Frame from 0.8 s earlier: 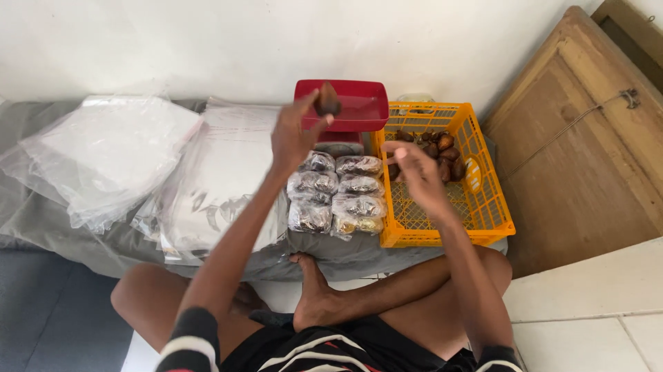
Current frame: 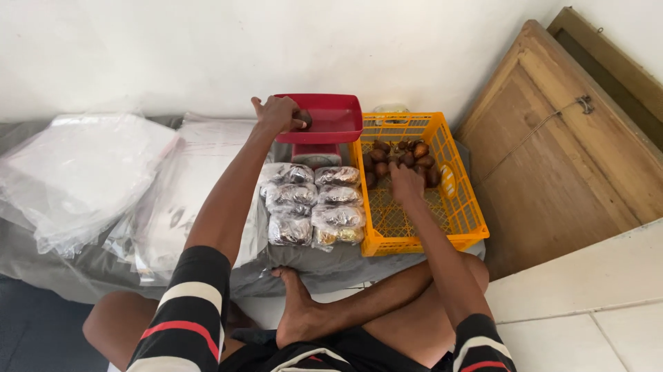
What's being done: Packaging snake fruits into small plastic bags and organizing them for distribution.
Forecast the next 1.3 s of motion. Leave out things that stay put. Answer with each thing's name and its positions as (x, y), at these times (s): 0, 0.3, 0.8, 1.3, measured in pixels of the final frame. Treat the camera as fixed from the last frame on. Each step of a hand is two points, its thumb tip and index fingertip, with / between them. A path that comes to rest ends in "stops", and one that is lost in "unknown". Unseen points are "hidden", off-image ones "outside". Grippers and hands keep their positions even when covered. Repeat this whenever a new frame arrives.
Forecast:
brown snake fruit: hidden hidden (394, 163) (406, 151)
left hand: (303, 126)/(297, 119) (305, 126)/(299, 119) (307, 123)/(304, 117) (326, 103)/(328, 75)
right hand: (398, 189)/(392, 168) (398, 181)/(385, 160) (396, 188)/(381, 166) (399, 143)/(394, 147)

